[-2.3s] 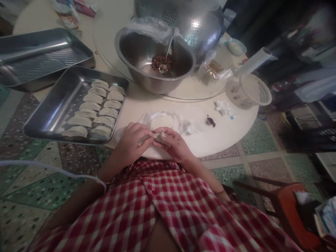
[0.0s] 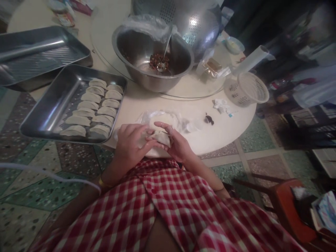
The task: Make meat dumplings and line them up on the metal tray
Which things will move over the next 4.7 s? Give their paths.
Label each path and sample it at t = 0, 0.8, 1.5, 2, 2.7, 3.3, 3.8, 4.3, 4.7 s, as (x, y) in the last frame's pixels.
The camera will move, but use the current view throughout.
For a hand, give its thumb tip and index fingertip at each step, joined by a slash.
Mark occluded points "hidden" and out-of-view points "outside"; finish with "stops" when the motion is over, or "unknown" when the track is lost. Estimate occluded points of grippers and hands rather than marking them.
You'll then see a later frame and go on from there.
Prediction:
meat-filled dumpling: (160, 137) (154, 132) (159, 131) (158, 131) (162, 135) stops
left hand: (153, 138)/(152, 131) (150, 121)/(148, 124) (158, 135)/(155, 130) (160, 135)/(156, 129) (160, 138)/(157, 132) (159, 140)/(157, 135) (161, 140)/(156, 136) (159, 138)/(157, 134) (159, 136)/(157, 135)
right hand: (166, 124)/(154, 124) (172, 136)/(166, 129) (167, 142)/(163, 133) (169, 143)/(164, 135) (174, 137)/(171, 131) (168, 136)/(164, 136) (169, 136)/(163, 133) (168, 135)/(166, 137) (173, 135)/(170, 133)

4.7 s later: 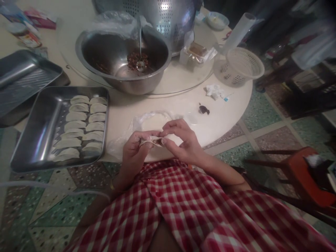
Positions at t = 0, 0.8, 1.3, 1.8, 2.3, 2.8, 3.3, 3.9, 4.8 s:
meat-filled dumpling: (152, 141) (150, 143) (151, 143) (153, 142) (154, 140) (152, 142) (157, 141) (158, 140) (160, 141)
left hand: (150, 143)/(149, 141) (152, 146)/(151, 143) (154, 146)/(151, 143) (151, 144)/(151, 142) (153, 141)/(150, 137) (152, 142)/(153, 138) (157, 142)/(157, 137) (161, 142)/(159, 141) (160, 141)/(162, 139)
right hand: (163, 139)/(159, 138) (158, 140)/(156, 141) (160, 140)/(157, 143) (166, 142)/(158, 139) (166, 142)/(161, 140) (163, 143)/(157, 141) (169, 139)/(165, 141) (167, 135)/(167, 140) (172, 142)/(166, 140)

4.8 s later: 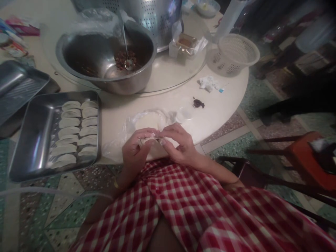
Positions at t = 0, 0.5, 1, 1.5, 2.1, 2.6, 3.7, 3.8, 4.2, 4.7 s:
meat-filled dumpling: (151, 140) (152, 138) (152, 136) (152, 137) (154, 138) (156, 137) (170, 142) (170, 142) (171, 143) (172, 144)
left hand: (152, 140)/(153, 138) (154, 140)/(155, 137) (154, 136)/(154, 135) (154, 134)/(153, 134) (158, 138)/(159, 138) (161, 138)/(161, 137) (173, 149)/(174, 149) (174, 150)/(174, 150) (172, 146)/(175, 144) (176, 150)/(177, 149)
right hand: (163, 140)/(156, 138) (163, 139)/(161, 140) (164, 137)/(160, 138) (160, 139)/(155, 134) (165, 137)/(162, 137) (179, 121)/(169, 120) (177, 115)/(155, 116) (176, 115)/(155, 116) (174, 119)/(159, 114) (175, 119)/(160, 115)

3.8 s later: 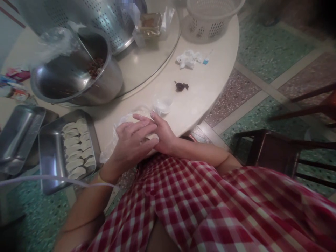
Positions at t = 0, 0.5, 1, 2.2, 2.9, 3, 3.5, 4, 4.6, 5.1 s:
left hand: (156, 144)/(157, 144) (154, 141)/(156, 138) (159, 143)/(160, 142) (155, 138)/(156, 138) (153, 139)/(153, 137) (154, 140)/(152, 132) (150, 139)/(148, 132) (148, 138)/(148, 136) (150, 139)/(149, 133) (149, 139)/(149, 132)
right hand: (150, 108)/(131, 116) (153, 113)/(134, 113) (153, 112)/(135, 114) (156, 111)/(136, 111) (160, 110)/(142, 109) (162, 110)/(143, 108) (165, 108)/(146, 105) stops

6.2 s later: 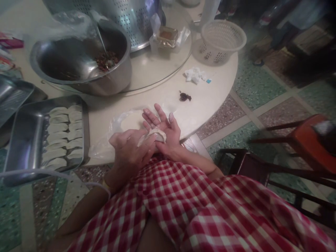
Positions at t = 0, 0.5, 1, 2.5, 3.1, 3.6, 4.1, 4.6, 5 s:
meat-filled dumpling: (157, 136) (157, 136) (157, 136) (158, 137) (154, 138) (154, 137) (152, 137) (148, 139) (149, 137)
left hand: (151, 145)/(155, 138) (151, 145)/(152, 140) (150, 144)/(145, 145) (147, 137)/(147, 136) (143, 141)/(139, 140) (113, 143)/(114, 140) (117, 161)/(114, 157) (135, 145)/(131, 141) (140, 142)/(137, 141)
right hand: (168, 113)/(155, 105) (168, 113)/(155, 106) (169, 113)/(156, 106) (170, 113)/(157, 106) (165, 114)/(150, 106) (165, 113)/(152, 106) (163, 113)/(149, 106) (160, 110)/(143, 104) (162, 109)/(145, 103)

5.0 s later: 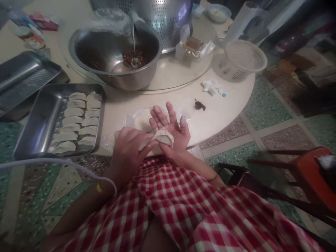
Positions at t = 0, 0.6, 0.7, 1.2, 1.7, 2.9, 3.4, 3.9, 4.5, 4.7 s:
meat-filled dumpling: (164, 138) (164, 139) (163, 139) (163, 140) (165, 143) (167, 144) (168, 143) (169, 142) (160, 139) (154, 139)
left hand: (155, 141)/(151, 140) (154, 142)/(156, 136) (155, 142)/(157, 136) (157, 141)/(158, 136) (158, 143)/(160, 140) (166, 145)/(170, 143) (170, 146)/(170, 144) (166, 142)/(169, 139) (151, 142)/(151, 133) (142, 142)/(142, 140)
right hand: (182, 114)/(167, 104) (179, 115)/(165, 105) (178, 115)/(164, 106) (174, 118)/(160, 108) (169, 117)/(156, 110) (166, 118)/(151, 115) (169, 118)/(150, 113) (173, 117)/(159, 111) (174, 114)/(158, 105) (169, 114)/(153, 104)

